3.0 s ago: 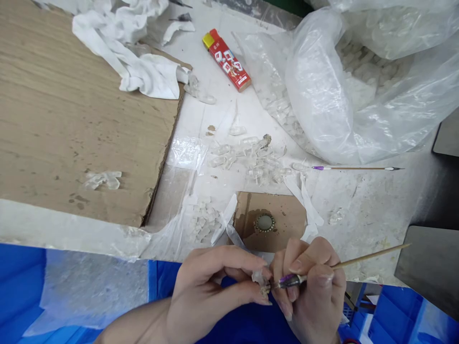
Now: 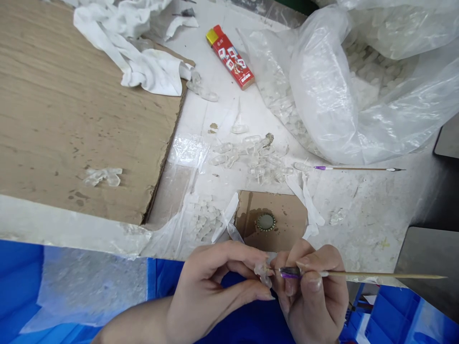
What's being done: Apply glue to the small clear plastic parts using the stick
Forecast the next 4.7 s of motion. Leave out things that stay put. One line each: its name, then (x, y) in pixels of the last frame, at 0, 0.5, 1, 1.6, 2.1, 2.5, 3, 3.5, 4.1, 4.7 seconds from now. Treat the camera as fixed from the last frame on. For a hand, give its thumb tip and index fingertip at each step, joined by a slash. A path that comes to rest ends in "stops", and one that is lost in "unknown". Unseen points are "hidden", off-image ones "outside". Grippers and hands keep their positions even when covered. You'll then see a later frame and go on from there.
wooden glue stick with purple tip: (359, 274) (365, 281) (315, 293) (318, 292) (319, 293) (325, 296) (333, 299) (319, 299) stops
small clear plastic part: (264, 272) (264, 274) (265, 285) (270, 287) (271, 292) (274, 301) (276, 306) (276, 299) (276, 299) (276, 304)
left hand: (287, 292)/(276, 266) (288, 292)/(281, 266) (277, 311)/(280, 271) (281, 294)/(294, 269) (273, 304)/(295, 278) (279, 320)/(314, 282) (281, 322)/(314, 291) (281, 314)/(317, 292) (290, 312)/(301, 296) (279, 312)/(309, 294)
right hand: (312, 267)/(299, 273) (315, 274)/(303, 277) (280, 278)/(270, 276) (275, 296)/(271, 298) (276, 301)/(271, 303) unknown

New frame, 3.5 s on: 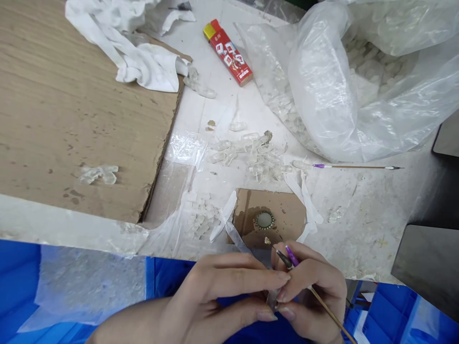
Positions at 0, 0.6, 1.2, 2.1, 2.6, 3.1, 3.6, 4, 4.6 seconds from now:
left hand: (279, 312)/(314, 289) (287, 309)/(299, 294) (277, 310)/(307, 292) (267, 301)/(288, 304) (264, 306)/(298, 304) (267, 310)/(296, 306) (270, 314)/(304, 305) (268, 311)/(292, 312) (268, 312)/(297, 300)
right hand: (280, 314)/(269, 318) (266, 298)/(271, 312) (265, 297)/(276, 313) (266, 295)/(277, 312) (270, 299)/(273, 311) (269, 307)/(271, 317) (268, 309)/(271, 314) (262, 304)/(273, 313) (268, 304)/(272, 312)

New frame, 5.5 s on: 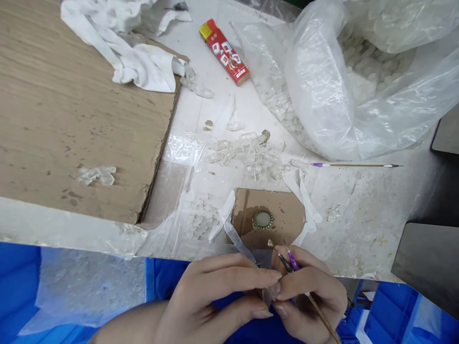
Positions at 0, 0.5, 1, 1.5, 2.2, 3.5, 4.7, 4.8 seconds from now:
wooden glue stick with purple tip: (311, 298) (367, 271) (306, 284) (293, 283) (364, 289) (360, 268) (311, 284) (335, 292)
small clear plastic part: (272, 291) (339, 214) (330, 212) stops
small clear plastic part: hidden hidden (222, 226) (227, 239) (255, 275) (249, 258) (241, 256) (253, 256)
left hand: (280, 302)/(295, 287) (210, 164)/(223, 159) (217, 216)/(238, 212) (229, 243)/(239, 226) (259, 279)/(279, 267) (261, 258)/(253, 262) (238, 253)/(251, 259) (247, 254)/(264, 257)
right hand: (262, 300)/(260, 307) (347, 229)/(340, 220) (282, 241)/(276, 244) (273, 232)/(274, 260) (336, 280)/(319, 288) (333, 253)/(314, 270) (287, 247)/(287, 253) (310, 261)/(302, 264)

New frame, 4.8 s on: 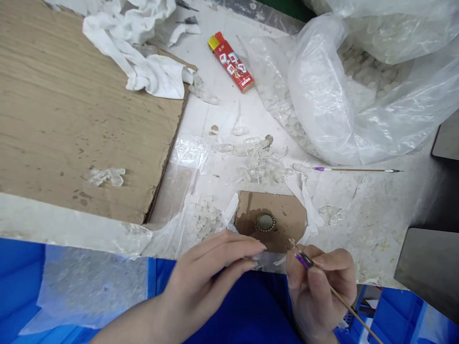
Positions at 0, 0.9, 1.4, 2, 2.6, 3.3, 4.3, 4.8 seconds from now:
wooden glue stick with purple tip: (337, 293) (353, 283) (359, 297) (365, 296) (327, 285) (324, 297) (317, 298) (312, 296)
small clear plastic part: (256, 257) (264, 266) (267, 283) (267, 283) (269, 286) (274, 306) hidden hidden
left hand: (250, 255)/(268, 258) (274, 274)/(283, 254) (287, 305)/(284, 276) (286, 304)/(281, 277) (286, 307)/(292, 277) (279, 318)/(290, 298) (275, 317)/(292, 299) (267, 309)/(290, 309)
right hand: (312, 263)/(304, 265) (327, 276)/(314, 279) (322, 290)/(307, 295) (314, 289)/(299, 296) (301, 259)/(296, 250) (281, 321)/(277, 319) (278, 314)/(285, 318) (265, 299)/(277, 315)

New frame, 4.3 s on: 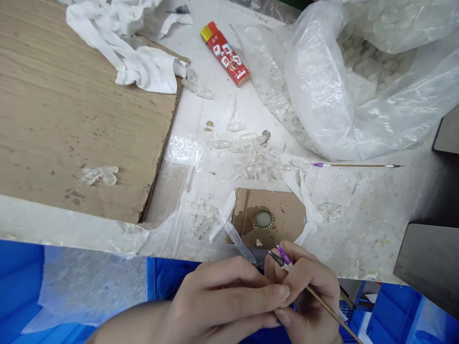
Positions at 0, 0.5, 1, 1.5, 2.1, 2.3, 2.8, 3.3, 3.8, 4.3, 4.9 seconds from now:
wooden glue stick with purple tip: (316, 296) (311, 294) (316, 304) (315, 307) (307, 291) (306, 290) (302, 290) (314, 289) (326, 288) (296, 280) (342, 279)
small clear plastic part: hidden hidden (276, 307) (278, 312) (276, 311) (276, 312) (276, 314) (309, 253) (330, 214) stops
small clear plastic part: hidden hidden hidden hidden hidden hidden hidden hidden hidden (234, 251) (251, 272)
left hand: (273, 316)/(291, 298) (264, 308)/(288, 308) (266, 311)/(296, 302) (264, 309)/(294, 311) (270, 313)/(295, 309) (269, 315)/(292, 313) (268, 318)/(286, 317) (257, 225)/(263, 205) (225, 182)/(241, 173) (243, 253)/(246, 250) (249, 263)/(265, 260)
right hand: (275, 313)/(283, 317) (263, 297)/(274, 314) (268, 312)/(271, 318) (263, 311)/(272, 324) (270, 314)/(267, 316) (272, 317)/(267, 320) (274, 313)/(267, 321) unknown

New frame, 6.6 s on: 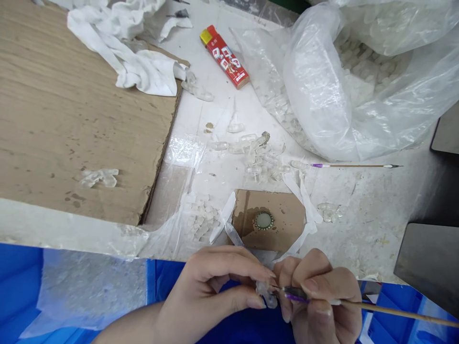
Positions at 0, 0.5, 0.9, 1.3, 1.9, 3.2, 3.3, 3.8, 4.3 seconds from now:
wooden glue stick with purple tip: (366, 307) (331, 285) (311, 282) (308, 277) (307, 277) (307, 282) stops
small clear plastic part: (267, 293) (267, 286) (262, 285) (263, 296) (268, 303) hidden hidden hidden hidden
left hand: (280, 300)/(292, 284) (267, 282)/(288, 275) (267, 299)/(288, 271) (272, 308)/(298, 279) (279, 328)/(298, 286) (262, 314)/(291, 297) (261, 317)/(293, 294) (256, 323)/(293, 297) (266, 323)/(295, 305)
right hand: (329, 302)/(309, 295) (318, 282)/(301, 263) (280, 261)/(270, 258) (279, 280)/(270, 281) (286, 307)/(280, 296) (273, 320)/(266, 320) (270, 323)/(266, 325) (267, 317)/(266, 322) (278, 332)/(269, 329)

